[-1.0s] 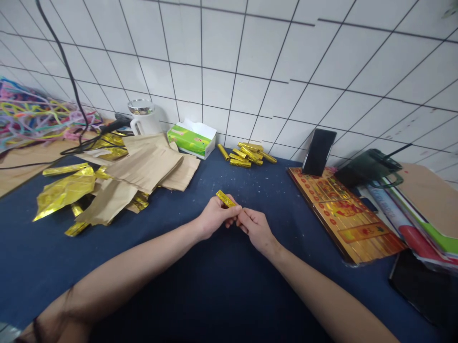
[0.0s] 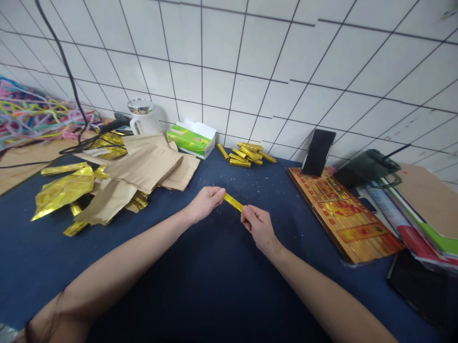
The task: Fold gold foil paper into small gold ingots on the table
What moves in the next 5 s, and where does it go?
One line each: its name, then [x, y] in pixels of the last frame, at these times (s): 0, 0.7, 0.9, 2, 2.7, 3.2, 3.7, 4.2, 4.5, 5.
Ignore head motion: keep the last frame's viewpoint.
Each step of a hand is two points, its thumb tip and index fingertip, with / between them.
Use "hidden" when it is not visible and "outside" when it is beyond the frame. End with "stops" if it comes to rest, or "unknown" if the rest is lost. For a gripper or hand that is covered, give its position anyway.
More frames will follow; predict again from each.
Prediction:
folded gold foil paper: [233, 202] [232, 204] [232, 204] [228, 207] [229, 207] [234, 217] [231, 208] [231, 209] [232, 209] [234, 214]
left hand: [229, 189]/[219, 204] [230, 188]/[217, 208] [229, 188]/[216, 207] [228, 190]/[212, 203] [223, 194]/[214, 204] [234, 217]/[231, 224] [228, 202]/[222, 208] [231, 203]/[222, 210] [232, 204]/[225, 211] [237, 212]/[229, 222]
right hand: [243, 207]/[244, 223] [241, 206]/[246, 223] [242, 206]/[246, 223] [235, 217]/[239, 231] [237, 215]/[241, 220] [233, 219]/[236, 231] [237, 215]/[241, 227] [236, 213]/[237, 224] [238, 212]/[236, 225] [232, 218]/[236, 229]

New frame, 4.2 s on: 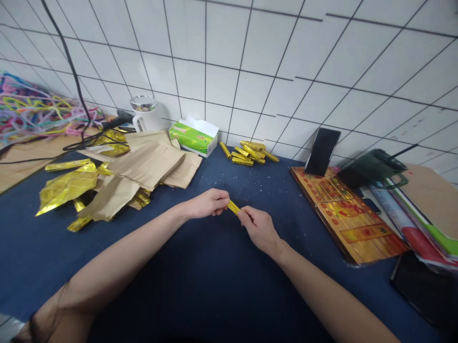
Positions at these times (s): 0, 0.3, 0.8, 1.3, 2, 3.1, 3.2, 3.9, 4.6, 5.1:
folded gold foil paper: [233, 207] [234, 207] [237, 213] [233, 209] [232, 202] [231, 203] [232, 204] [240, 224] [232, 206] [236, 199]
left hand: [233, 201]/[225, 208] [234, 202]/[227, 209] [239, 210]/[231, 220] [236, 198]/[224, 211] [230, 189]/[216, 202] [229, 185]/[220, 206] [229, 185]/[219, 206] [242, 200]/[228, 220] [232, 186]/[215, 203] [229, 182]/[230, 191]

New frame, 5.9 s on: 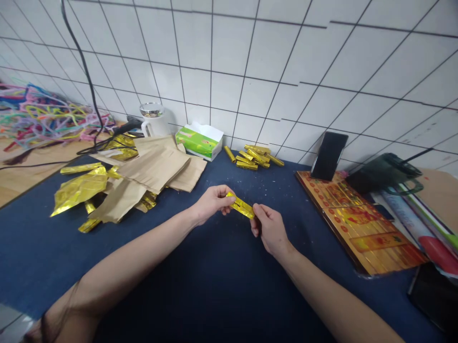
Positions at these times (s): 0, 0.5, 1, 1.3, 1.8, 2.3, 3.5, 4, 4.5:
folded gold foil paper: [241, 206] [246, 207] [245, 206] [244, 209] [243, 211] [242, 211] [245, 212] [248, 214] [249, 213]
left hand: [239, 199]/[234, 200] [243, 208]/[244, 206] [242, 202]/[240, 213] [242, 205]/[240, 211] [241, 209]/[243, 212] [238, 208]/[241, 212] [235, 216]/[247, 218] [238, 223]/[254, 222] [239, 224]/[253, 221]
right hand: [254, 204]/[255, 219] [264, 199]/[258, 211] [256, 203]/[253, 206] [255, 205]/[253, 208] [254, 206]/[259, 201] [254, 208]/[253, 209] [255, 204]/[255, 212] [256, 202]/[257, 210] [257, 202]/[256, 208]

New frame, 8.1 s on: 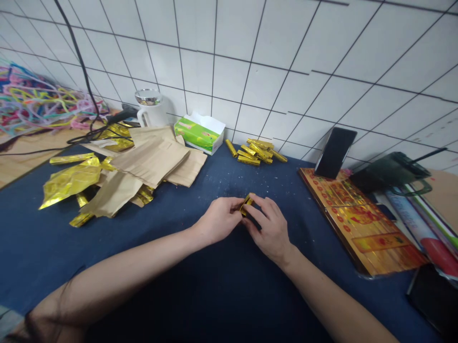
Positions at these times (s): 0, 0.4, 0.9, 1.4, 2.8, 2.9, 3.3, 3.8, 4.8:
left hand: [239, 215]/[258, 207] [239, 215]/[255, 210] [239, 214]/[257, 207] [237, 215]/[254, 206] [241, 213]/[250, 213] [242, 212]/[250, 213] [242, 205]/[237, 188] [240, 212]/[251, 202] [245, 211]/[250, 205]
right hand: [246, 218]/[244, 208] [243, 218]/[243, 209] [244, 216]/[243, 206] [243, 216]/[244, 208] [249, 213]/[245, 211] [249, 214]/[244, 212] [251, 218]/[243, 212] [257, 206]/[260, 192] [253, 207]/[253, 198]

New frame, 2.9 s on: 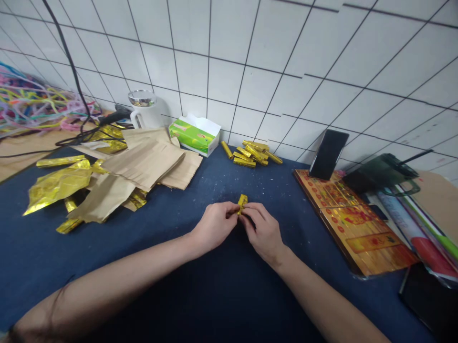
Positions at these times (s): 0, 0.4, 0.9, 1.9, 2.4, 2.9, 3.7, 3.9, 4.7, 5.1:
folded gold foil paper: [242, 205] [237, 201] [245, 207] [246, 211] [246, 211] [246, 215] [246, 212] [246, 214] [245, 212] [245, 209]
left hand: [237, 215]/[246, 216] [238, 208]/[232, 191] [236, 215]/[246, 204] [241, 214]/[246, 208] [239, 211]/[247, 207] [243, 212]/[248, 216] [246, 213]/[245, 209] [245, 212]/[245, 211] [241, 206]/[239, 206] [242, 208]/[241, 204]
right hand: [245, 217]/[239, 214] [246, 221]/[239, 215] [252, 209]/[256, 195] [248, 210]/[249, 201] [254, 207]/[249, 202] [252, 208]/[250, 211] [252, 213]/[250, 210] [252, 213]/[249, 211] [252, 211]/[250, 208] [253, 212]/[251, 207]

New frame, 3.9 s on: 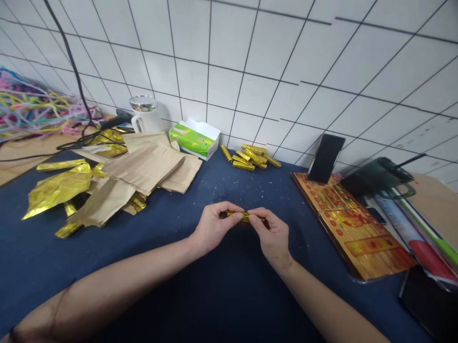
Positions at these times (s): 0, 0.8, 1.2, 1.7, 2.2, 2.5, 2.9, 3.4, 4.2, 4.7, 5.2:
folded gold foil paper: [245, 217] [244, 215] [244, 212] [243, 212] [242, 212] [241, 202] [242, 202] [241, 202] [244, 205] [242, 201] [240, 203]
left hand: [245, 216]/[245, 214] [241, 210]/[238, 210] [241, 211]/[240, 208] [242, 212]/[241, 209] [241, 212]/[239, 206] [234, 202]/[233, 198] [234, 201]/[228, 193] [234, 199]/[229, 203] [236, 200]/[230, 204] [232, 195]/[227, 199] [231, 197]/[229, 194]
right hand: [251, 216]/[248, 215] [252, 215]/[249, 212] [252, 216]/[250, 210] [248, 219]/[246, 209] [249, 218]/[246, 213] [257, 208]/[257, 205] [256, 209]/[252, 210] [255, 209]/[251, 214] [251, 212]/[245, 210] [254, 210]/[250, 212] [251, 212]/[254, 198]

